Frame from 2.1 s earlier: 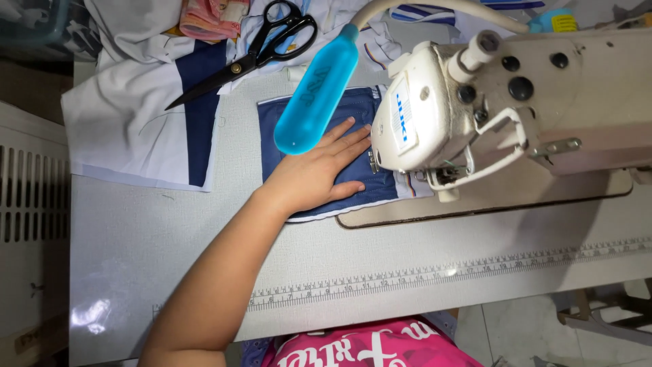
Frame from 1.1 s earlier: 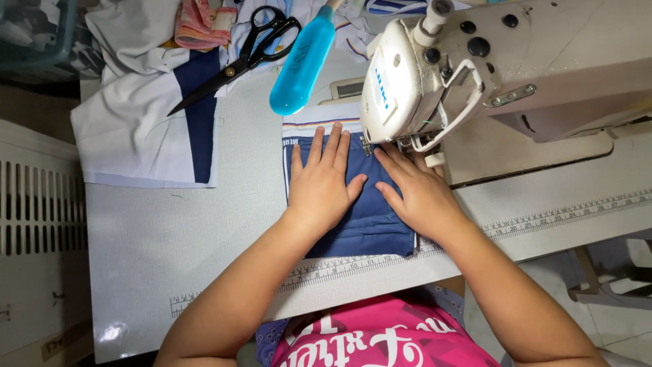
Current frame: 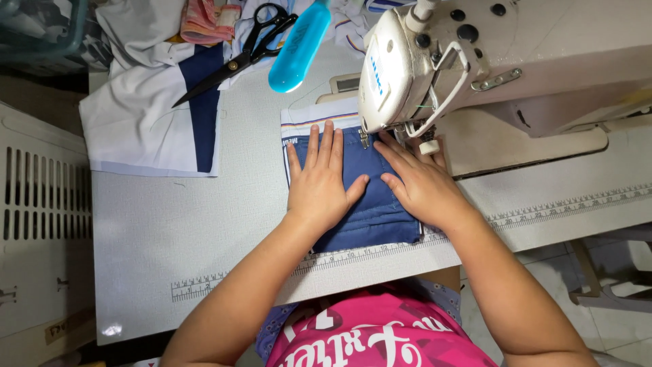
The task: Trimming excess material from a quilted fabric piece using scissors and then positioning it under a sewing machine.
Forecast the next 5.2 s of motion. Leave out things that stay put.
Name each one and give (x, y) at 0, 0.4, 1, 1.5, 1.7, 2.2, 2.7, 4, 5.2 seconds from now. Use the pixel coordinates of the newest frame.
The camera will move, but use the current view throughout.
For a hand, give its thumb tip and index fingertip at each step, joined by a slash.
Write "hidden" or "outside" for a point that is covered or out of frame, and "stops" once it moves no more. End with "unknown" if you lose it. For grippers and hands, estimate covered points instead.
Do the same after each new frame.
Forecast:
navy quilted fabric piece with white striped band: (349, 178) (347, 178) (346, 184) (348, 184) (347, 183) (346, 180) (345, 178) (349, 176) (343, 154)
left hand: (366, 178)/(339, 133) (328, 241)/(317, 194) (345, 228)/(326, 163) (329, 221)/(310, 163) (328, 231)/(309, 165) (323, 244)/(302, 160) (323, 244)/(301, 158) (321, 244)/(301, 155) (312, 218)/(292, 133)
right hand: (385, 176)/(377, 145) (406, 208)/(387, 182) (380, 216)/(380, 180) (386, 222)/(388, 184) (390, 222)/(390, 184) (390, 223)/(390, 184) (396, 207)/(393, 171) (396, 213)/(394, 164) (392, 192)/(392, 147)

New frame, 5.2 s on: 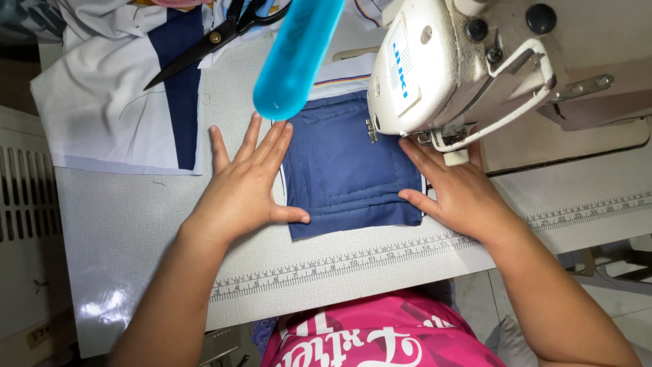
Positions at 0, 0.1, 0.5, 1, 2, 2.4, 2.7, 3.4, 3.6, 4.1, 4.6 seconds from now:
navy quilted fabric piece with white striped band: (348, 150) (349, 145) (344, 123) (342, 107) (345, 110) (348, 112) (342, 128) (347, 166) (345, 166) stops
left hand: (312, 223)/(289, 125) (311, 217)/(287, 120) (304, 199)/(291, 96) (301, 178)/(277, 89) (348, 139)/(352, 95) (350, 141)/(353, 97) (349, 158)/(345, 111) (368, 177)/(357, 128) (368, 177)/(356, 128) (371, 176)/(356, 127) (374, 178)/(358, 130)
right hand: (403, 194)/(405, 141) (403, 190)/(404, 137) (403, 175)/(407, 138) (401, 156)/(412, 120) (391, 177)/(386, 162) (396, 174)/(391, 164) (405, 174)/(399, 167) (400, 171)/(399, 137) (399, 172)/(393, 136) (404, 170)/(394, 134) (406, 170)/(396, 134)

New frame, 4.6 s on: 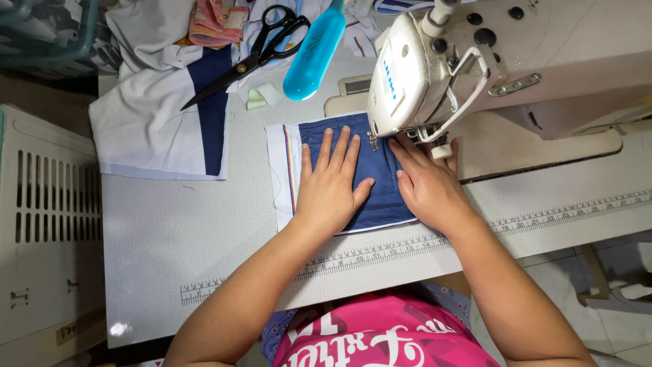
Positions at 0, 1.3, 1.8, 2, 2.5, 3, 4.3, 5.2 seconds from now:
left hand: (372, 179)/(357, 138) (370, 178)/(355, 137) (353, 189)/(336, 143) (324, 214)/(298, 160) (321, 181)/(299, 138) (305, 224)/(307, 210) (329, 221)/(302, 143) (317, 225)/(293, 138)
right hand: (401, 174)/(391, 144) (399, 173)/(388, 142) (398, 181)/(393, 149) (409, 177)/(403, 146) (388, 167)/(390, 135) (384, 169)/(389, 136) (398, 185)/(399, 150) (398, 183)/(399, 151)

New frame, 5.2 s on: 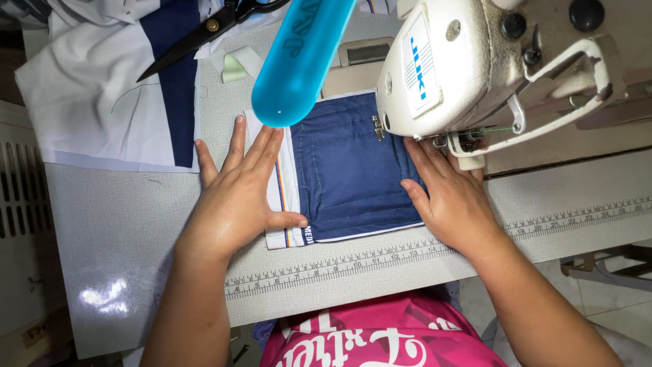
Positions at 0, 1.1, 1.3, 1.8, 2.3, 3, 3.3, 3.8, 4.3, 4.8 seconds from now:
navy quilted fabric piece with white striped band: (341, 171) (340, 170) (340, 169) (335, 150) (334, 132) (337, 128) (339, 128) (357, 170) (363, 182) (364, 183)
left hand: (308, 228)/(279, 123) (308, 226)/(278, 125) (307, 226)/(277, 125) (303, 208)/(276, 104) (345, 161)/(340, 93) (341, 162)/(337, 99) (341, 161)/(337, 99) (350, 189)/(324, 165) (373, 178)/(364, 125) (376, 179)/(360, 123)
right hand: (405, 181)/(408, 139) (406, 180)/(408, 138) (405, 180)/(409, 138) (411, 163)/(413, 130) (388, 183)/(393, 139) (394, 189)/(394, 161) (403, 177)/(396, 166) (444, 139)/(450, 140) (398, 176)/(396, 137) (401, 175)/(398, 136)

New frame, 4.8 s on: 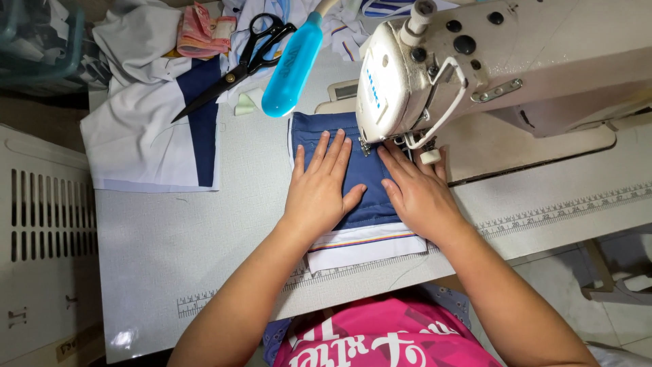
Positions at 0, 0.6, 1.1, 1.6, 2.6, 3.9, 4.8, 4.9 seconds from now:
left hand: (365, 185)/(348, 141) (371, 192)/(345, 147) (315, 215)/(288, 155) (326, 217)/(308, 155) (330, 221)/(306, 158) (323, 221)/(308, 164) unknown
right hand: (386, 182)/(381, 151) (398, 180)/(387, 150) (403, 186)/(396, 155) (400, 185)/(394, 153) unknown

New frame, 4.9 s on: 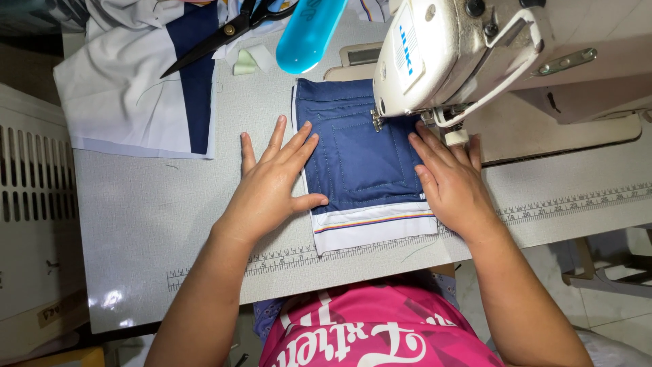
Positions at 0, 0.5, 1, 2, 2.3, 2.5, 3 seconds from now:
navy quilted fabric piece with white striped band: (365, 166) (360, 149) (355, 132) (352, 116) (355, 116) (354, 115) (357, 120)
left hand: (328, 205)/(315, 140) (326, 190)/(311, 127) (318, 168)/(303, 105) (371, 77)/(360, 58) (369, 74)/(362, 57) stops
right hand: (418, 167)/(411, 136) (414, 153)/(408, 123) (410, 137)/(406, 112) (368, 180)/(367, 163) (365, 182)/(367, 162) (366, 179)/(367, 162) (373, 183)/(375, 163)

